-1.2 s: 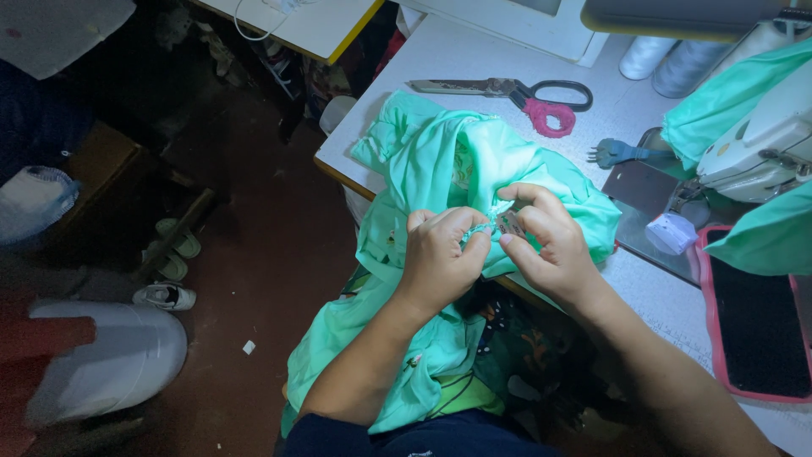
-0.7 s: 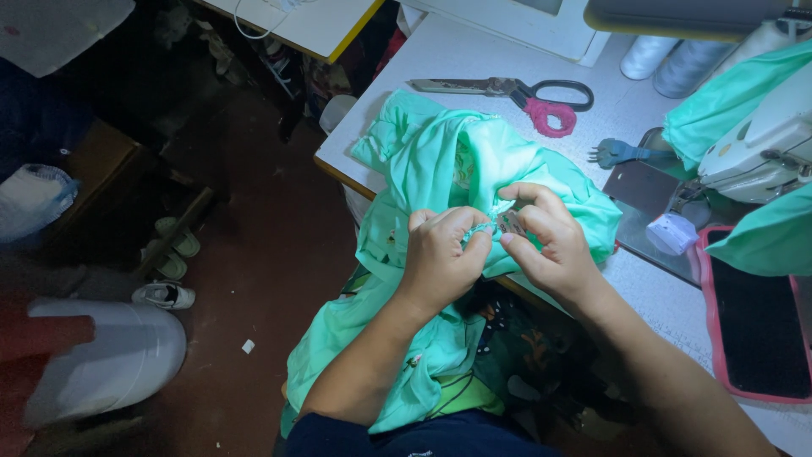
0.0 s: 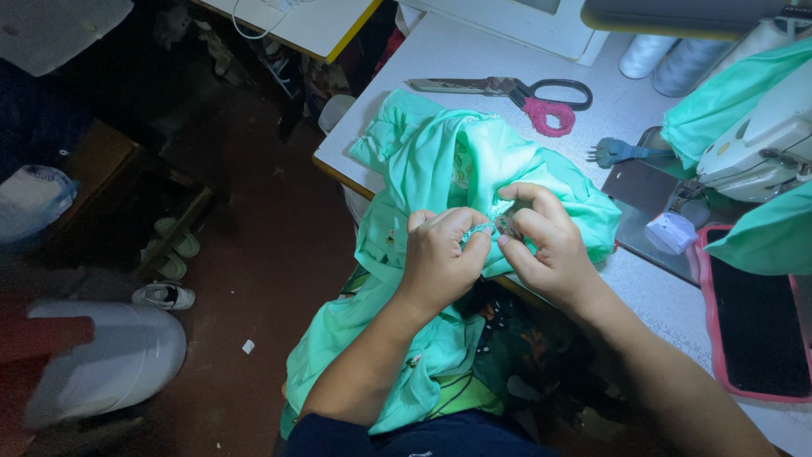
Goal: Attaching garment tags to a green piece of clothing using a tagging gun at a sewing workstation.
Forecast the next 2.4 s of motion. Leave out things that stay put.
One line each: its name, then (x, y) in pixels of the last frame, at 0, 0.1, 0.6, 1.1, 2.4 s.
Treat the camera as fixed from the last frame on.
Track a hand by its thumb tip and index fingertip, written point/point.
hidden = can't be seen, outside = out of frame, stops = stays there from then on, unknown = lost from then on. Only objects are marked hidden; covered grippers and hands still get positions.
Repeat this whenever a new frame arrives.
small metal thread snips: (505, 225) (505, 225) (503, 225) (523, 217) (508, 225)
right hand: (504, 232)/(520, 245) (503, 232)/(519, 246) (500, 229)/(513, 242) (513, 218)/(530, 235) (504, 232)/(513, 241)

